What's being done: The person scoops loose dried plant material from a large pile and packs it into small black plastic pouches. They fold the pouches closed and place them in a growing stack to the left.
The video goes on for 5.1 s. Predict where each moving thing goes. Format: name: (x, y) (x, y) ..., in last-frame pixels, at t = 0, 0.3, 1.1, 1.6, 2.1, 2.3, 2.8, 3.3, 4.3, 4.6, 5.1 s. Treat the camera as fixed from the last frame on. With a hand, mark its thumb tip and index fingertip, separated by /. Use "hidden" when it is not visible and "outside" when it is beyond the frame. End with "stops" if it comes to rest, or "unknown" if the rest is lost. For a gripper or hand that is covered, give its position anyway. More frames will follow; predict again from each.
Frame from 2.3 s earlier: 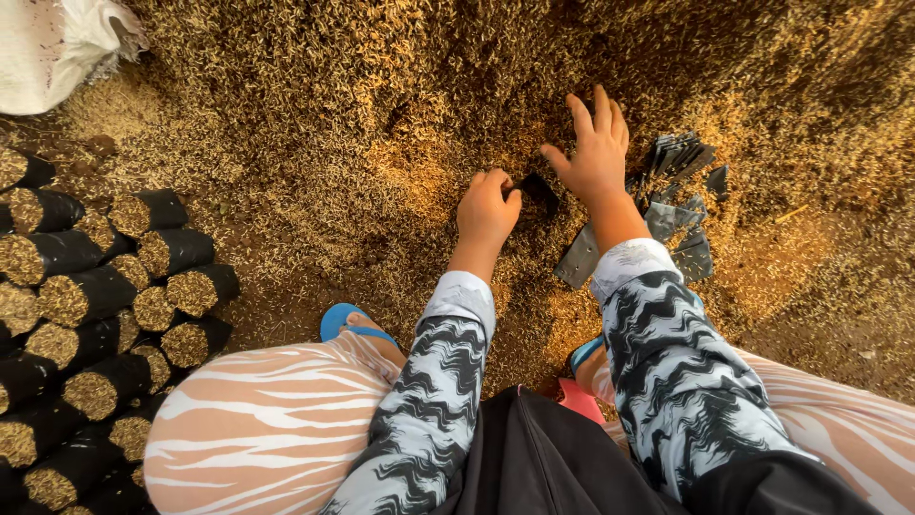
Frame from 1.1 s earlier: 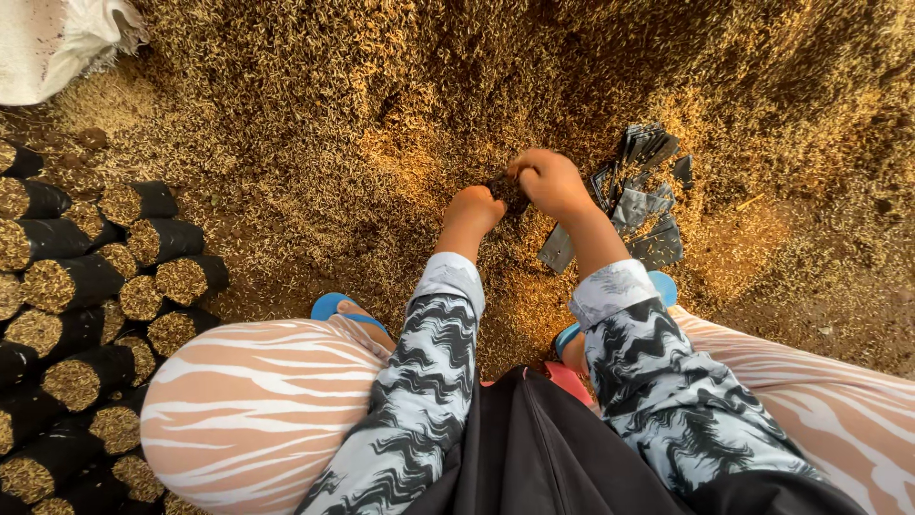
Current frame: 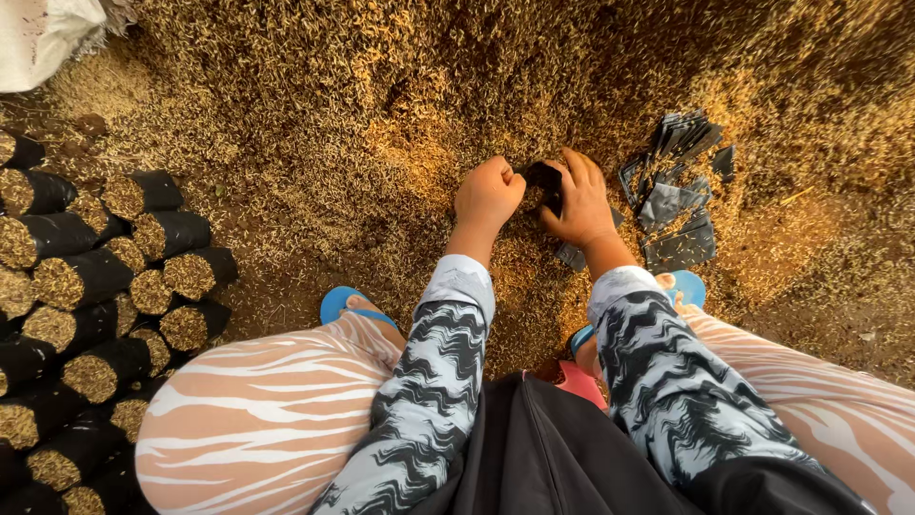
small black plastic pouch: (540, 183) (541, 184) (537, 186) (537, 186) (540, 184) (531, 180) (541, 185) (541, 197) (528, 188) stops
left hand: (518, 179)/(506, 187) (527, 192)/(506, 191) (509, 184)/(505, 188) (517, 185)/(509, 188) (520, 183)/(514, 180) (521, 201)/(507, 200) (523, 170)/(521, 168) (528, 172)/(523, 171) (520, 209)/(500, 212) (514, 203)/(502, 205) (511, 204)/(506, 206)
right hand: (547, 210)/(553, 163) (560, 195)/(562, 170) (542, 220)/(523, 196) (537, 229)/(526, 195) (538, 202)/(555, 200) (549, 183)/(561, 176) (536, 222)/(534, 194) (558, 159)/(545, 150) (548, 155)/(543, 149) (543, 185)/(527, 177) (539, 212)/(522, 201)

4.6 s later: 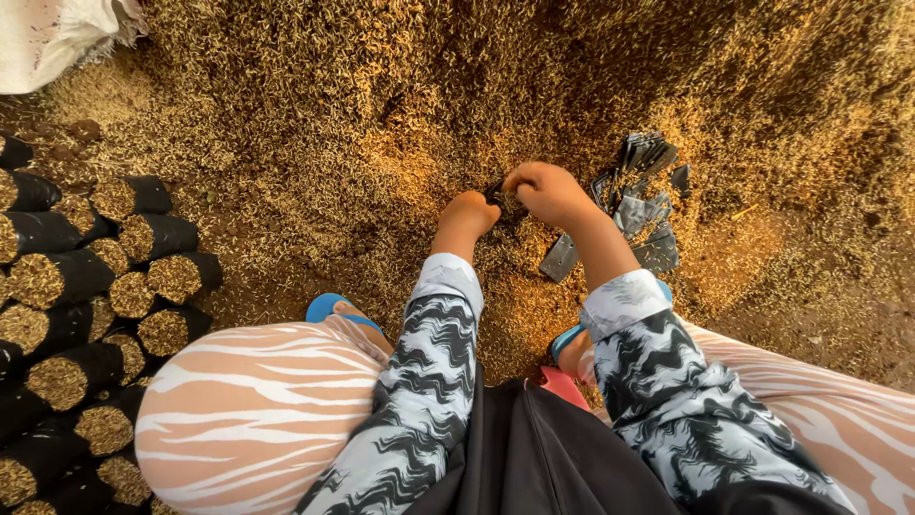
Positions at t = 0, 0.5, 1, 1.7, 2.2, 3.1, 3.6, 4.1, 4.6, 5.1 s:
small black plastic pouch: (503, 200) (503, 200) (511, 205) (507, 201) (506, 181) (509, 197) (500, 206) (510, 199) stops
left hand: (494, 211)/(482, 214) (491, 212)/(486, 214) (493, 213)/(485, 217) (489, 210)/(483, 212) (478, 182)/(476, 194) (488, 198)/(483, 204) (487, 197)/(485, 206) (489, 201)/(487, 205) (500, 195)/(485, 199) (491, 195)/(478, 197)
right hand: (522, 193)/(507, 186) (518, 219)/(502, 209) (552, 164)/(578, 128) (520, 186)/(508, 178) (528, 197)/(542, 168) (545, 162)/(543, 155) (516, 222)/(509, 201) (512, 241)/(506, 207) (515, 195)/(530, 183) (524, 190)/(529, 180)

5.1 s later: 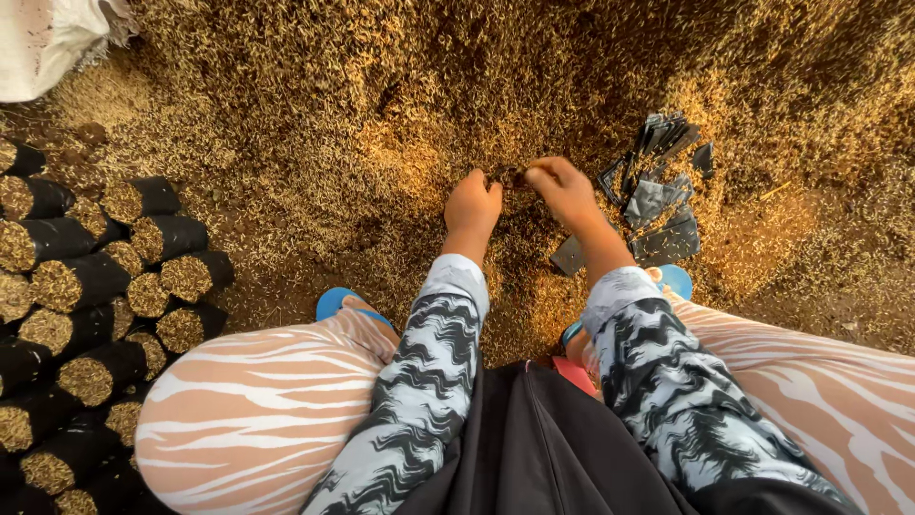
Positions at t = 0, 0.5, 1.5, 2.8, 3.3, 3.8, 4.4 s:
right hand: (530, 179)/(535, 169) (551, 224)/(541, 204) (526, 232)/(503, 189) (558, 195)/(559, 179) (526, 198)/(515, 171) (518, 206)/(511, 186) (519, 192)/(532, 169)

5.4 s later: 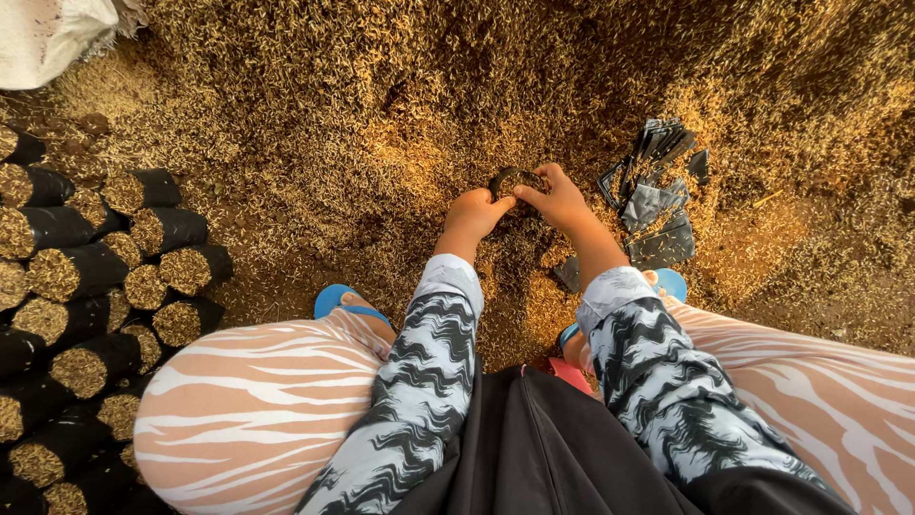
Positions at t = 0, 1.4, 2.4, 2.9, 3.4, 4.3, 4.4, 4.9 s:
small black plastic pouch: (515, 190) (34, 178) hidden hidden hidden hidden hidden hidden
small black plastic pouch: (568, 272) hidden hidden hidden (575, 259) (542, 199) (535, 197) (514, 206)
left hand: (514, 202)/(495, 220) outside (126, 328)/(142, 330) (193, 249)/(254, 241) (524, 43)/(517, 35) (510, 184)/(510, 184) (504, 184)/(505, 193) (508, 186)/(497, 186)
right hand: (514, 193)/(537, 176) (224, 130)/(228, 132) (348, 187)/(352, 177) (465, 156)/(465, 153) (590, 229)/(606, 217) (541, 173)/(542, 178) (544, 176)/(538, 191) (507, 187)/(502, 188)

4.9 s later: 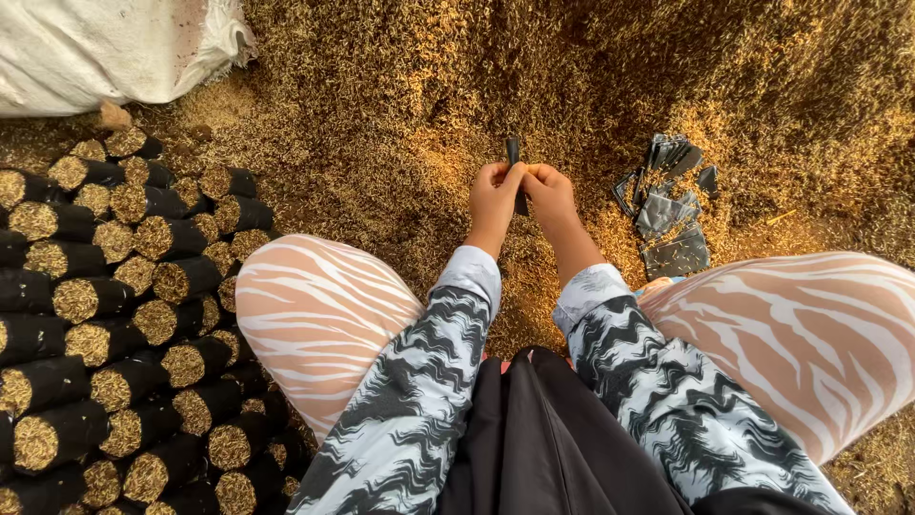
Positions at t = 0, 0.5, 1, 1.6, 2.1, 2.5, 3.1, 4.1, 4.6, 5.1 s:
small black plastic pouch: (516, 169) (516, 178) (512, 173) (509, 152) (529, 157) (506, 177) (517, 176) (496, 159) (514, 167) (519, 164)
left hand: (520, 167)/(512, 171) (503, 171)/(507, 174) (492, 156)/(504, 167) (496, 156)/(493, 158) (500, 178)/(497, 172) (496, 171)/(490, 165) (508, 180)/(494, 172) (467, 162)/(465, 161) (488, 163)/(480, 155) (481, 154)/(483, 161)
right hand: (522, 173)/(518, 175) (521, 166)/(522, 167) (527, 163)/(528, 165) (527, 158)/(541, 147) (558, 163)/(562, 146) (513, 181)/(530, 154) (540, 186)/(546, 166) (522, 138)/(527, 161) (520, 141)/(516, 156) (504, 185)/(511, 196)

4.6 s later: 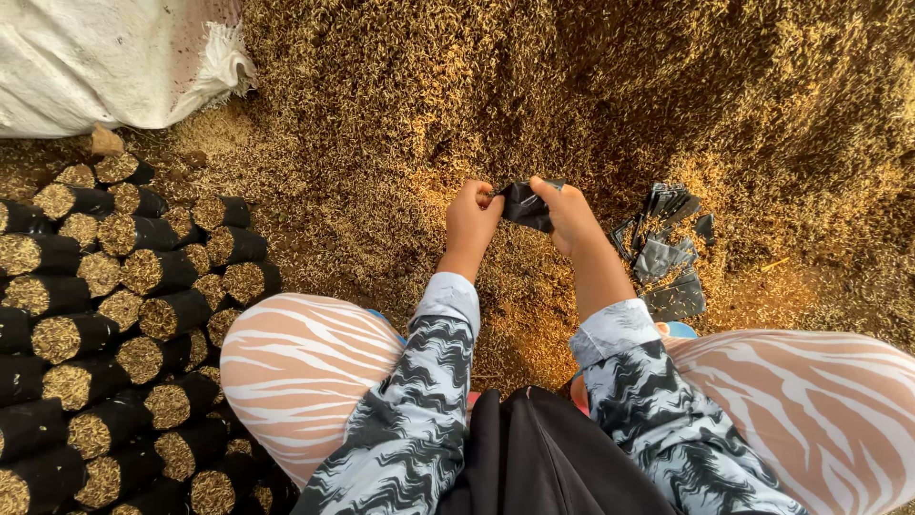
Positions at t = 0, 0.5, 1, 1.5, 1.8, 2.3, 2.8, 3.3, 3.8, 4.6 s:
small black plastic pouch: (525, 205) (529, 202) (508, 205) (515, 215) (517, 213) (513, 195) (509, 175) (511, 190) (519, 204) (527, 210)
left hand: (499, 200)/(490, 191) (492, 190)/(493, 196) (483, 192)/(478, 199) (489, 199)/(489, 192) (494, 197)/(489, 192) (507, 187)/(510, 196) (491, 168)/(489, 171) (495, 178)/(492, 180) (503, 194)/(497, 196) (510, 205)/(502, 195)
right hand: (532, 181)/(527, 194) (513, 221)/(518, 232) (495, 240)/(504, 227) (530, 204)/(525, 205) (545, 184)/(518, 193) (523, 173)/(506, 192) (497, 235)/(513, 210) (514, 238)/(527, 211) (566, 182)/(566, 177) (540, 210)/(546, 182)

